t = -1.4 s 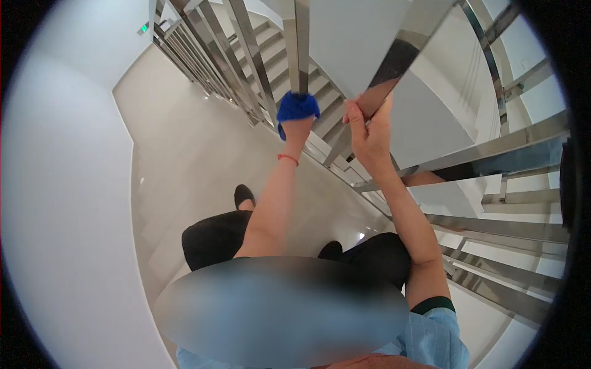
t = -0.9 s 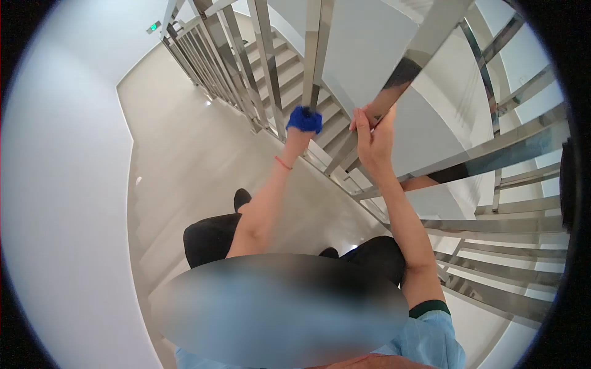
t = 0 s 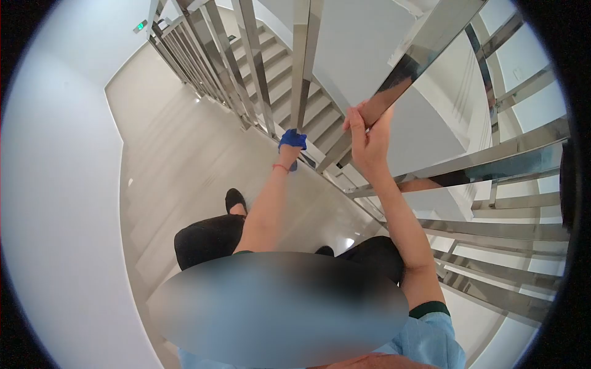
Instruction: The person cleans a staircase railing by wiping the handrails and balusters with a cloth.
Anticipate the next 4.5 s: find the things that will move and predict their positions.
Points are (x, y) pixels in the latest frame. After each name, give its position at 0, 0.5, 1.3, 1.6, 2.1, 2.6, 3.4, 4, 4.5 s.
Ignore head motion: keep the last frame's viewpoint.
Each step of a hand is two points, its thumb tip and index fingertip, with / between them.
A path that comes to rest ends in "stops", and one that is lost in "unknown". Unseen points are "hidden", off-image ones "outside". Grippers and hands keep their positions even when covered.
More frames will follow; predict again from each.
blue cleaning cloth: (293, 140) (349, 20) (268, 153) (219, 23) (257, 114) (268, 11) (261, 114) (272, 59) (272, 106)
left hand: (304, 136)/(300, 138) (381, 38)/(369, 24) (262, 142)/(262, 131) (260, 19)/(256, 10) (268, 112)/(264, 112) outside (267, 104)/(265, 104) (281, 41)/(270, 42) (278, 93)/(274, 95)
right hand: (350, 111)/(365, 110) (390, 136)/(407, 139) (370, 131)/(386, 129) (386, 141)/(405, 144) (341, 104)/(354, 102) (367, 109)/(381, 108) (327, 97)/(337, 94) (360, 98)/(375, 99) (351, 103)/(365, 99)

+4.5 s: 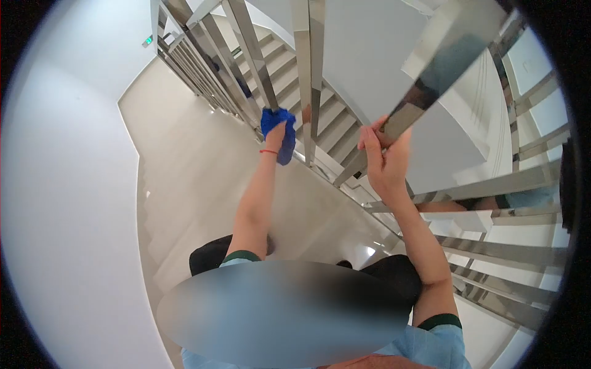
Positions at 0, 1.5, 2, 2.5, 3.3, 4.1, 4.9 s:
blue cleaning cloth: (279, 125) hidden outside outside outside outside (245, 112)

